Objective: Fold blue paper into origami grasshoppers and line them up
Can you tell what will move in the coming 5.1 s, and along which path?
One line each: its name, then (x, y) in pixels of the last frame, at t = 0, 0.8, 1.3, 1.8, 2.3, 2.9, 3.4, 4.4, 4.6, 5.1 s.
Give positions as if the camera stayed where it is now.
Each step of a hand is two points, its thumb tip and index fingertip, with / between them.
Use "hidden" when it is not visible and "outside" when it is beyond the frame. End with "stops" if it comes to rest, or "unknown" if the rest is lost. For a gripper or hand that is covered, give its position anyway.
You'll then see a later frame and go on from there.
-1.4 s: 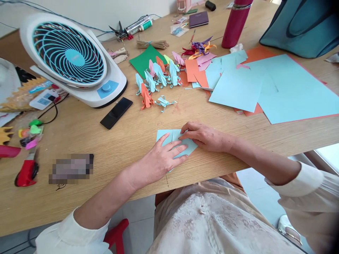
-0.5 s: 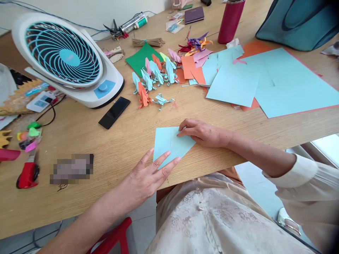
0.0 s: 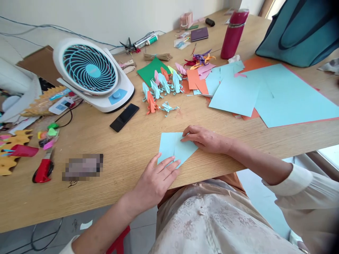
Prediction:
folded light blue paper: (174, 147) (178, 147) (181, 161) (187, 169) (184, 180) (178, 169) (191, 159) (191, 147) (209, 161) (198, 151)
left hand: (171, 176)/(181, 170) (173, 184)/(178, 172) (171, 199)/(180, 190) (169, 190)/(176, 191) unknown
right hand: (194, 139)/(181, 143) (196, 143)/(183, 143) (195, 194)/(185, 176) (196, 188)/(192, 183) (207, 186)/(196, 177) (219, 172)/(204, 160) (215, 153)/(205, 154) (221, 146)/(214, 149) (223, 135)/(211, 138) (217, 133)/(204, 124)

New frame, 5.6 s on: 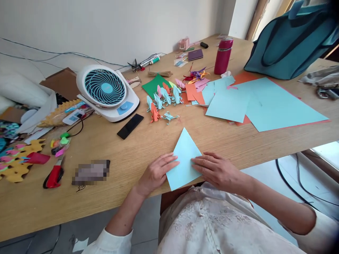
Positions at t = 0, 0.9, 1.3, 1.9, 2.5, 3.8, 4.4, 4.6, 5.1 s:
folded light blue paper: (184, 161) (187, 156) (188, 150) (188, 150) (186, 144) stops
left hand: (169, 168)/(180, 166) (174, 176)/(179, 173) (176, 161)/(172, 166) (175, 155)/(175, 157) (185, 164)/(193, 155) (189, 175)/(195, 157) stops
right hand: (201, 175)/(190, 167) (203, 171)/(194, 166) (199, 155)/(197, 155) (195, 149)/(192, 145) (194, 148)/(192, 144) (212, 161)/(198, 155) stops

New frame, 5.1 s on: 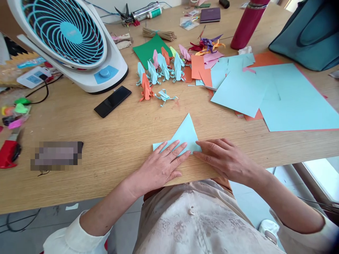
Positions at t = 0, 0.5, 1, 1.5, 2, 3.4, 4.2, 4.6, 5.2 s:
folded light blue paper: (184, 136) (184, 136) (184, 137) (188, 163) (180, 189) (205, 212) (196, 198) (193, 200) (202, 202)
left hand: (180, 172)/(190, 153) (180, 173)/(190, 153) (182, 174)/(190, 154) (183, 194)/(186, 186) (158, 193)/(161, 191) (191, 188)/(188, 192) (166, 191)/(165, 178) (158, 209)/(149, 197) (159, 206)/(154, 204)
right hand: (209, 161)/(194, 153) (209, 162)/(199, 153) (206, 166)/(196, 152) (208, 185)/(200, 183) (213, 189)/(207, 196) (206, 186)/(210, 196) (221, 179)/(223, 191) (229, 185)/(235, 201) (236, 186)/(245, 198)

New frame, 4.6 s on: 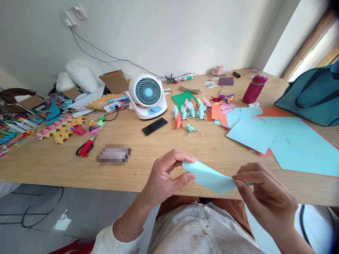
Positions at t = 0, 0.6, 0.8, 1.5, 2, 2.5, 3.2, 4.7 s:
folded light blue paper: (212, 179) (217, 179) (217, 177) (215, 177) (216, 175) (211, 186) (199, 177) (200, 181)
left hand: (194, 177)/(194, 165) (198, 170)/(199, 163) (199, 169)/(200, 165) (199, 166)/(198, 165) (200, 162)/(198, 163) (199, 152)/(196, 159) (205, 152)/(205, 154) (205, 168)/(206, 163)
right hand: (235, 182)/(235, 184) (240, 185)/(241, 183) (240, 185)/(242, 184) (238, 183)/(238, 182) (238, 181)/(238, 181) (234, 190)/(236, 196) (215, 178)/(209, 170) (212, 174)/(209, 170)

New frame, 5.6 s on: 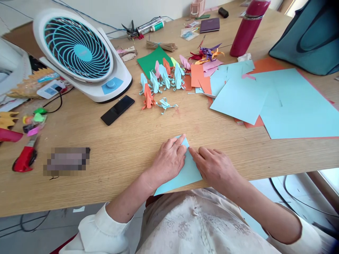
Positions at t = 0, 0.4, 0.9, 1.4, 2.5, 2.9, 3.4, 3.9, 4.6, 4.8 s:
folded light blue paper: (183, 171) (183, 171) (180, 170) (180, 168) (179, 168) (180, 169) (180, 181) (199, 177) (178, 147) (178, 148)
smaller light blue paper sheet: (240, 99) (240, 99) (240, 99) (240, 99) (240, 99) (240, 99) (240, 99) (240, 99) (240, 99) (243, 91)
left hand: (183, 155)/(184, 151) (185, 155)/(186, 150) (188, 145)/(185, 141) (183, 136)/(184, 135) (180, 137)/(182, 129) (181, 138)/(182, 128) (182, 132)/(178, 129) (183, 140)/(193, 143) (180, 133)/(180, 128) (180, 134)/(179, 130)
right hand: (198, 159)/(191, 151) (211, 178)/(199, 167) (215, 184)/(201, 172) (218, 187)/(202, 174) (215, 187)/(202, 178) (209, 186)/(206, 185) (203, 193)/(191, 184) (221, 192)/(208, 181) (223, 112)/(217, 103) (209, 111)/(208, 95)

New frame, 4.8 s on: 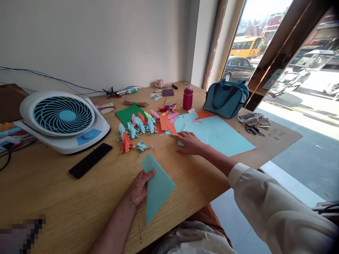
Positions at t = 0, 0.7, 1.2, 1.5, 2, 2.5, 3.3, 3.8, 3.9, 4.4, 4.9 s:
folded light blue paper: (157, 185) (157, 186) (155, 187) (154, 182) (142, 181) (141, 183) (144, 181) (148, 180) (150, 180) (160, 182) (156, 173)
smaller light blue paper sheet: (194, 132) (205, 130) (193, 138) stops
white-handled scissors: hidden (187, 139) (182, 139) (190, 143) (185, 228) (181, 233) (183, 230) (182, 222) (182, 220) (186, 207) (184, 206)
left hand: (157, 171)/(156, 167) (157, 172)/(158, 169) (154, 172)/(157, 169) (148, 166)/(151, 166) (136, 163)/(139, 167) (136, 163)/(138, 167) (136, 163)/(141, 167) (141, 162)/(147, 167) (146, 166)/(150, 168) (158, 184)/(162, 179) (159, 180)/(164, 176)
right hand: (177, 148)/(174, 136) (206, 142)/(203, 139) (185, 141)/(186, 139) (190, 149)/(183, 151) (185, 234)/outside (180, 238)/outside (187, 235)/outside (185, 224)/(175, 245) (185, 220)/(174, 241) (191, 204)/(176, 225) (190, 205)/(175, 223)

